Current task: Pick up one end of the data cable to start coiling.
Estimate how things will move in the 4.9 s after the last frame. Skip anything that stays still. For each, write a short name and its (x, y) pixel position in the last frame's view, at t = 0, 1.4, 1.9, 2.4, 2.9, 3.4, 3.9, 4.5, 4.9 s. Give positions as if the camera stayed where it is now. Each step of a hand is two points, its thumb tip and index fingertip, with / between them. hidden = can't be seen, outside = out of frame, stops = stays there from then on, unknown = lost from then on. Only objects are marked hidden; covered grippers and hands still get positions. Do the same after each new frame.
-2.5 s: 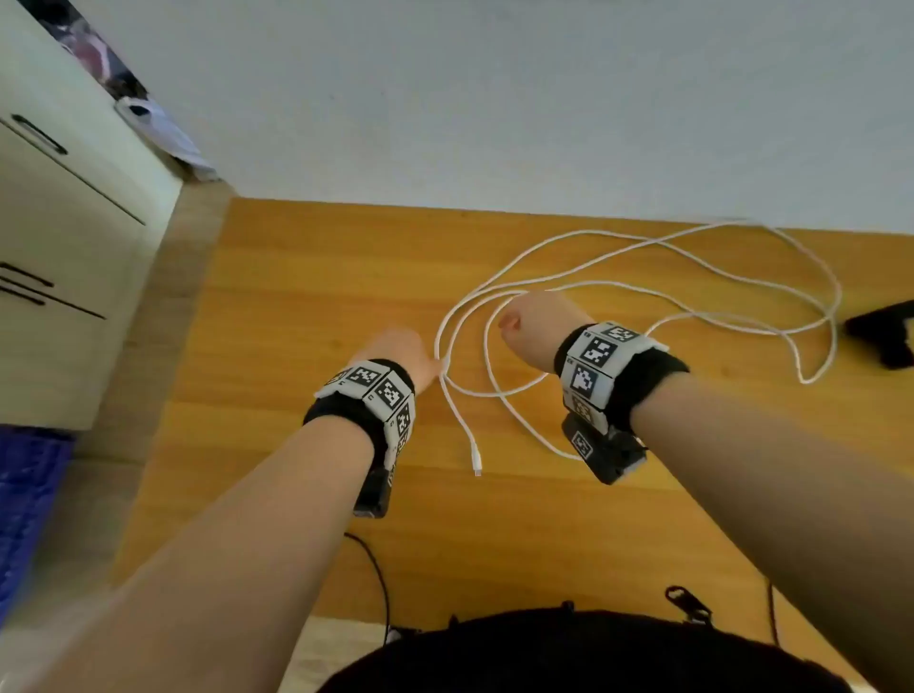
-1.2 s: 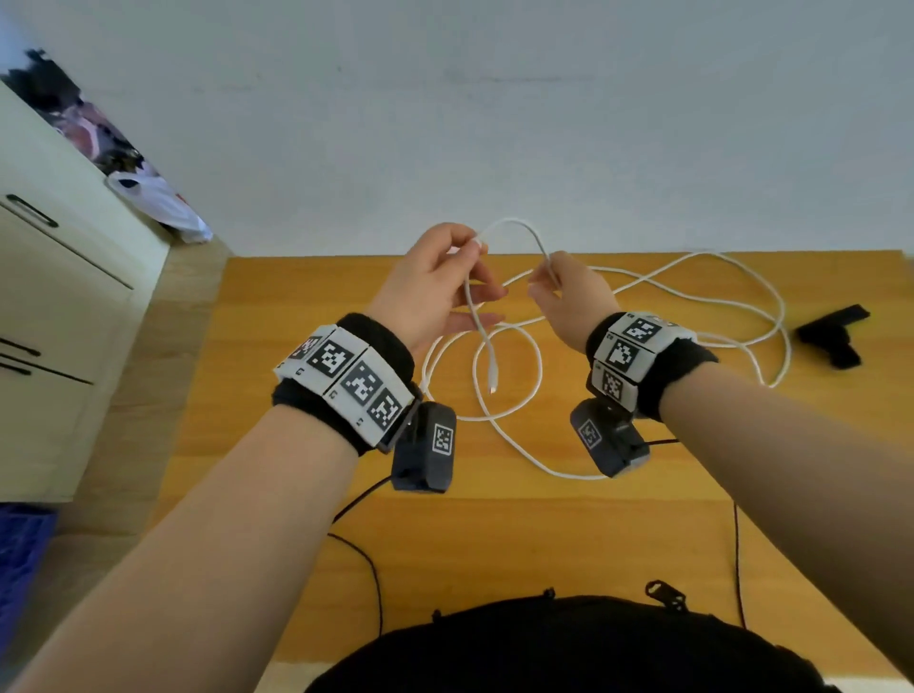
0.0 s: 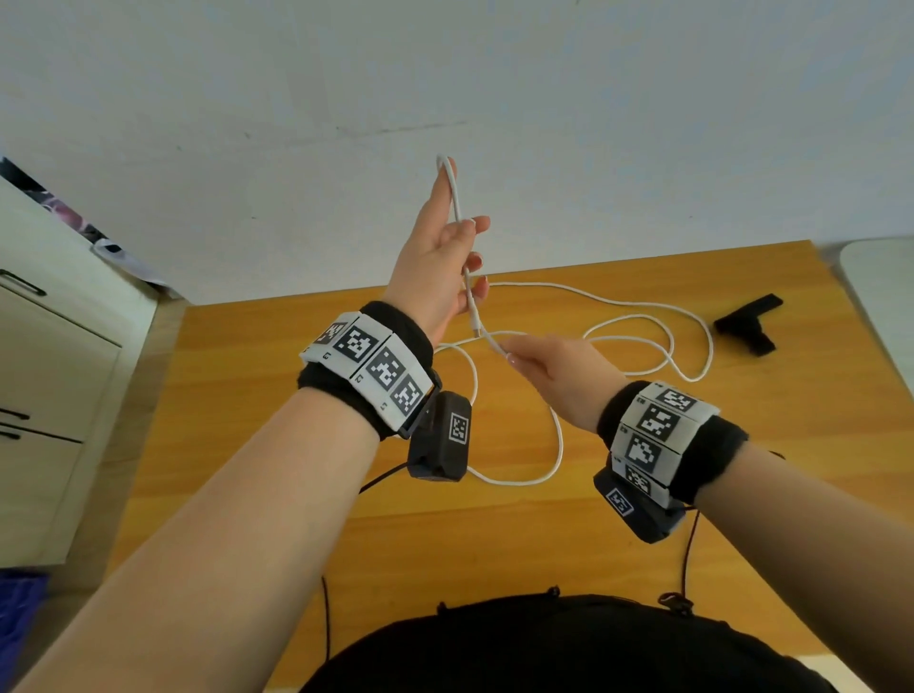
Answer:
white data cable: (507, 332) (508, 338) (510, 345) (520, 343) (513, 327) (498, 320) (449, 331) (475, 348) (480, 352)
left hand: (469, 224)/(449, 164) (469, 327)/(500, 295) (475, 309)/(502, 302) (459, 276)/(469, 299) (408, 234)/(448, 232) (404, 232)/(429, 217) (407, 242)/(409, 208) (475, 278)/(478, 219) (466, 274)/(466, 218)
right hand: (510, 352)/(494, 351) (525, 279)/(517, 275) (511, 287)/(499, 286) (515, 286)/(510, 298) (528, 332)/(526, 345) (521, 329)/(513, 325) (489, 354)/(452, 337) (469, 353)/(492, 354) (508, 343)/(518, 347)

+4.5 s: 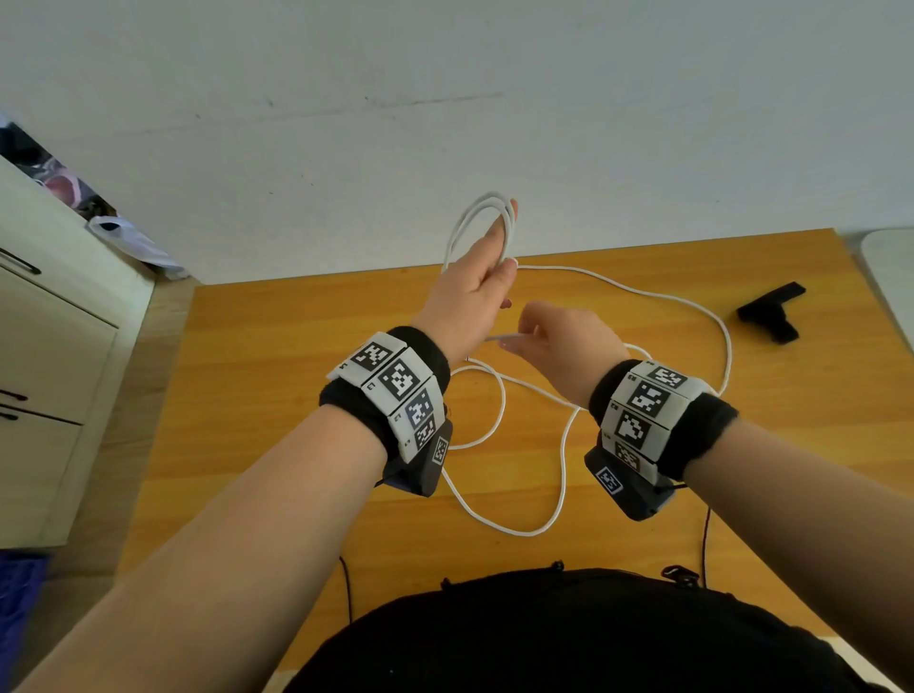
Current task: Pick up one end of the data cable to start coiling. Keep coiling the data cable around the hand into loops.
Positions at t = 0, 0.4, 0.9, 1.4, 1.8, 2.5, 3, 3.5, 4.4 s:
white data cable: (500, 332) (505, 336) (508, 330) (512, 309) (520, 340) (515, 303) (497, 288) (472, 287) (468, 311)
left hand: (514, 258)/(518, 196) (504, 254)/(505, 195) (511, 295)/(516, 249) (525, 310)/(539, 296) (505, 288)/(509, 321) (431, 215)/(467, 210) (419, 201)/(460, 190) (404, 191)/(414, 184) (481, 241)/(490, 209)
right hand: (501, 336)/(522, 338) (538, 326)/(547, 331) (535, 307)/(541, 305) (554, 280)/(554, 267) (546, 279)/(537, 292) (563, 302)/(556, 302) (548, 321)/(522, 307) (531, 361)/(512, 347) (514, 347)/(498, 326)

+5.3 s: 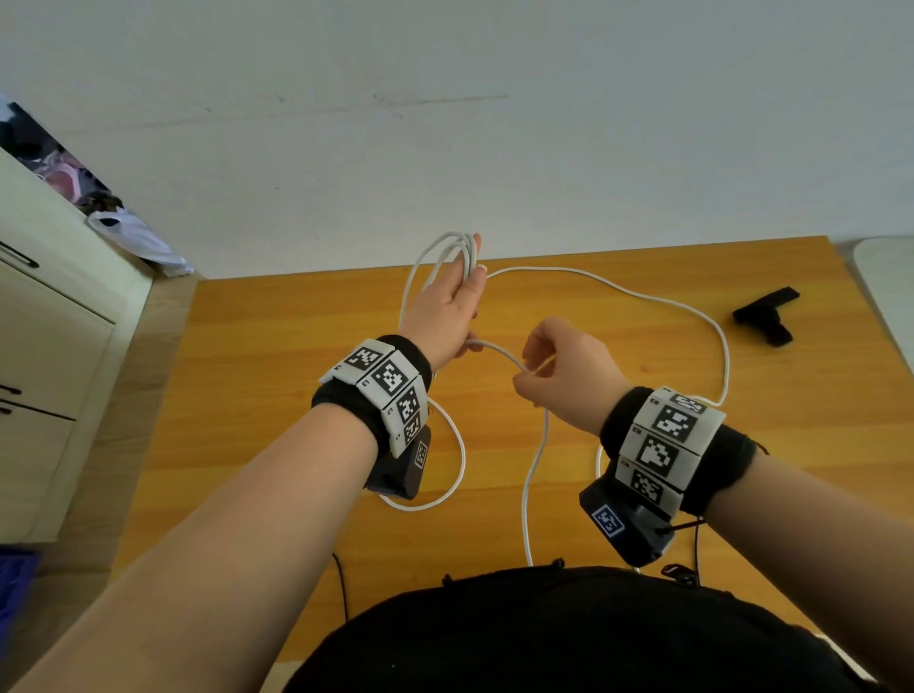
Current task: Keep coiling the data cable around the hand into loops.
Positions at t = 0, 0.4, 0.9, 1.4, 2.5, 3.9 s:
white data cable: (468, 279) (502, 317) (532, 357) (578, 367) (554, 331) (532, 290)
left hand: (483, 264)/(480, 231) (493, 286)/(515, 302) (517, 299)/(518, 349) (552, 289)/(561, 335) (502, 264)/(517, 297) (531, 253)/(552, 272)
right hand: (513, 373)/(525, 360) (526, 302)/(540, 328) (555, 298)/(563, 308) (600, 287)/(581, 315) (615, 350)/(601, 354) (566, 354)/(552, 355)

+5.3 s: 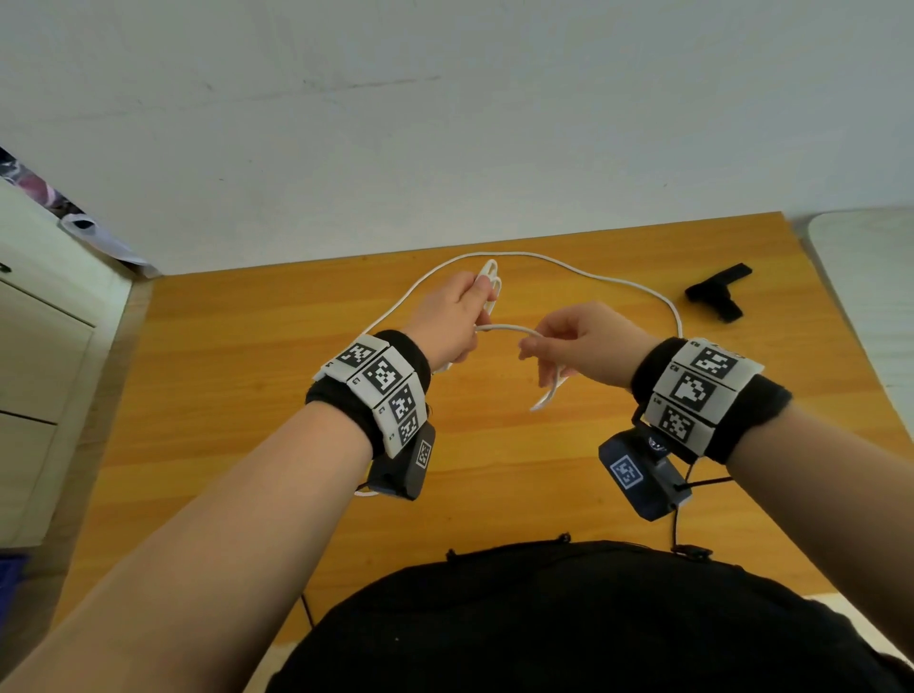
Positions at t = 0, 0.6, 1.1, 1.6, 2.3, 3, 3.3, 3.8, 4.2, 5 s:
white data cable: (490, 297) (507, 326) (505, 337) (509, 333) (505, 305) (506, 311) (498, 301) (478, 285) (460, 290) (465, 267)
left hand: (485, 277)/(496, 300) (520, 298)/(523, 323) (522, 312)/(517, 342) (500, 263)/(495, 310) (466, 231)/(469, 272) (479, 242)/(483, 274) (458, 226)/(465, 261) (416, 214)/(435, 245) (451, 231)/(458, 251) (488, 256)/(495, 273)
right hand: (516, 339)/(521, 359) (540, 283)/(547, 278) (532, 274)/(541, 273) (536, 280)/(542, 291) (550, 316)/(545, 339) (531, 340)/(537, 357) (545, 368)/(533, 354) (534, 362)/(540, 373) (527, 369)/(486, 365) (511, 342)/(533, 341)

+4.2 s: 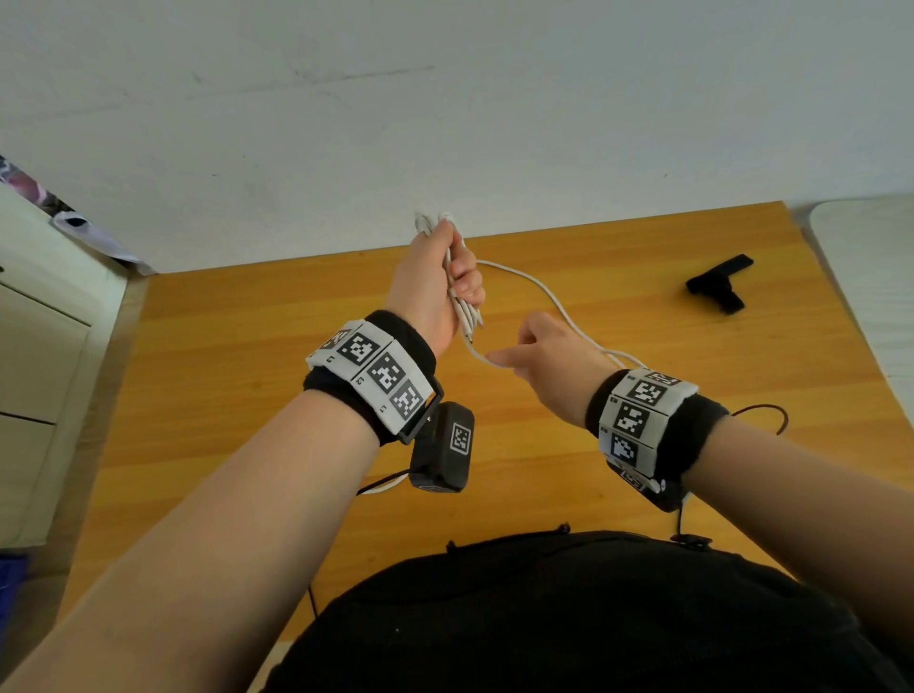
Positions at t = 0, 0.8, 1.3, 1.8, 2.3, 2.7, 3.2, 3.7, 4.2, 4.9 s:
white data cable: (460, 286) (465, 263) (480, 290) (496, 330) (515, 336) (510, 350) (519, 337) (506, 291) (491, 268) (446, 272)
left hand: (450, 225)/(458, 246) (489, 251)/(496, 269) (506, 288)/(505, 300) (502, 299)/(499, 330) (533, 298)/(534, 322) (530, 311)/(537, 338) (517, 265)/(520, 305) (455, 216)/(473, 250) (437, 197)/(463, 210) (432, 197)/(443, 204)
right hand: (529, 364)/(487, 362) (512, 338)/(535, 337) (510, 325)/(549, 312) (549, 266)/(557, 281) (553, 260)/(547, 282) (551, 257)/(547, 279) (552, 273)/(546, 304) (564, 294)/(542, 317) (544, 326)/(538, 328) (514, 359)/(507, 379)

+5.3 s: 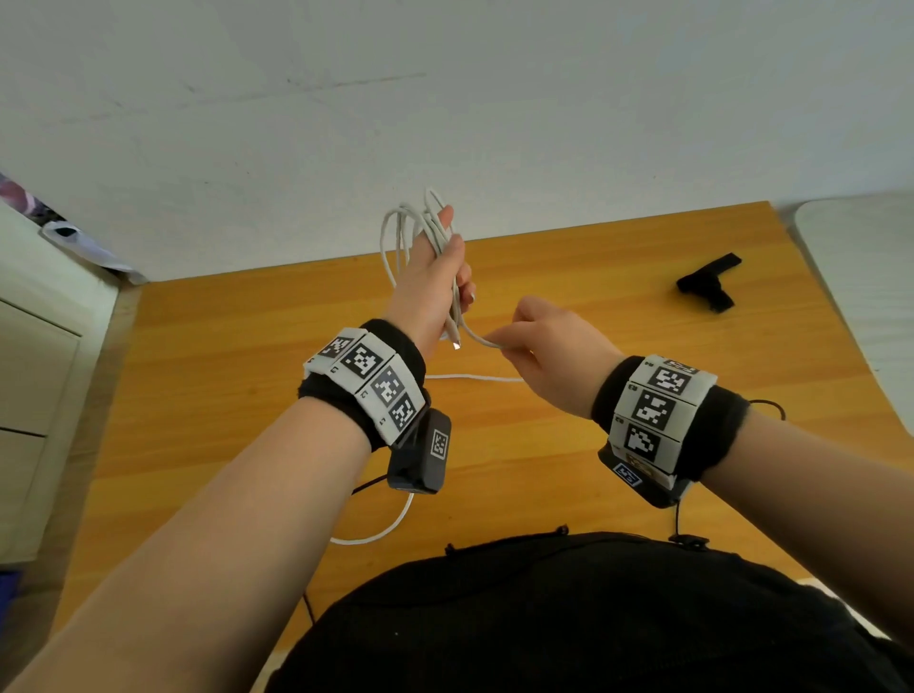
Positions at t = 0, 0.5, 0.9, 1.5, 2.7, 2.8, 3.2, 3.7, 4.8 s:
white data cable: (433, 254) (460, 278) (461, 278) (486, 300) (508, 322) (508, 322) (507, 293) (490, 281) (461, 262)
left hand: (455, 237)/(449, 210) (469, 233)/(470, 208) (484, 264)/(491, 234) (520, 292)/(520, 261) (507, 271)/(497, 307) (503, 264)/(493, 304) (464, 216)/(477, 261) (439, 202)/(462, 241) (406, 168)/(443, 202)
right hand: (503, 340)/(479, 334) (493, 378)/(499, 397) (487, 368)/(474, 360) (507, 323)/(537, 312) (552, 273)/(553, 279) (555, 270)/(557, 282) (546, 309)/(537, 323) (537, 312)/(530, 329) (514, 354)/(512, 359)

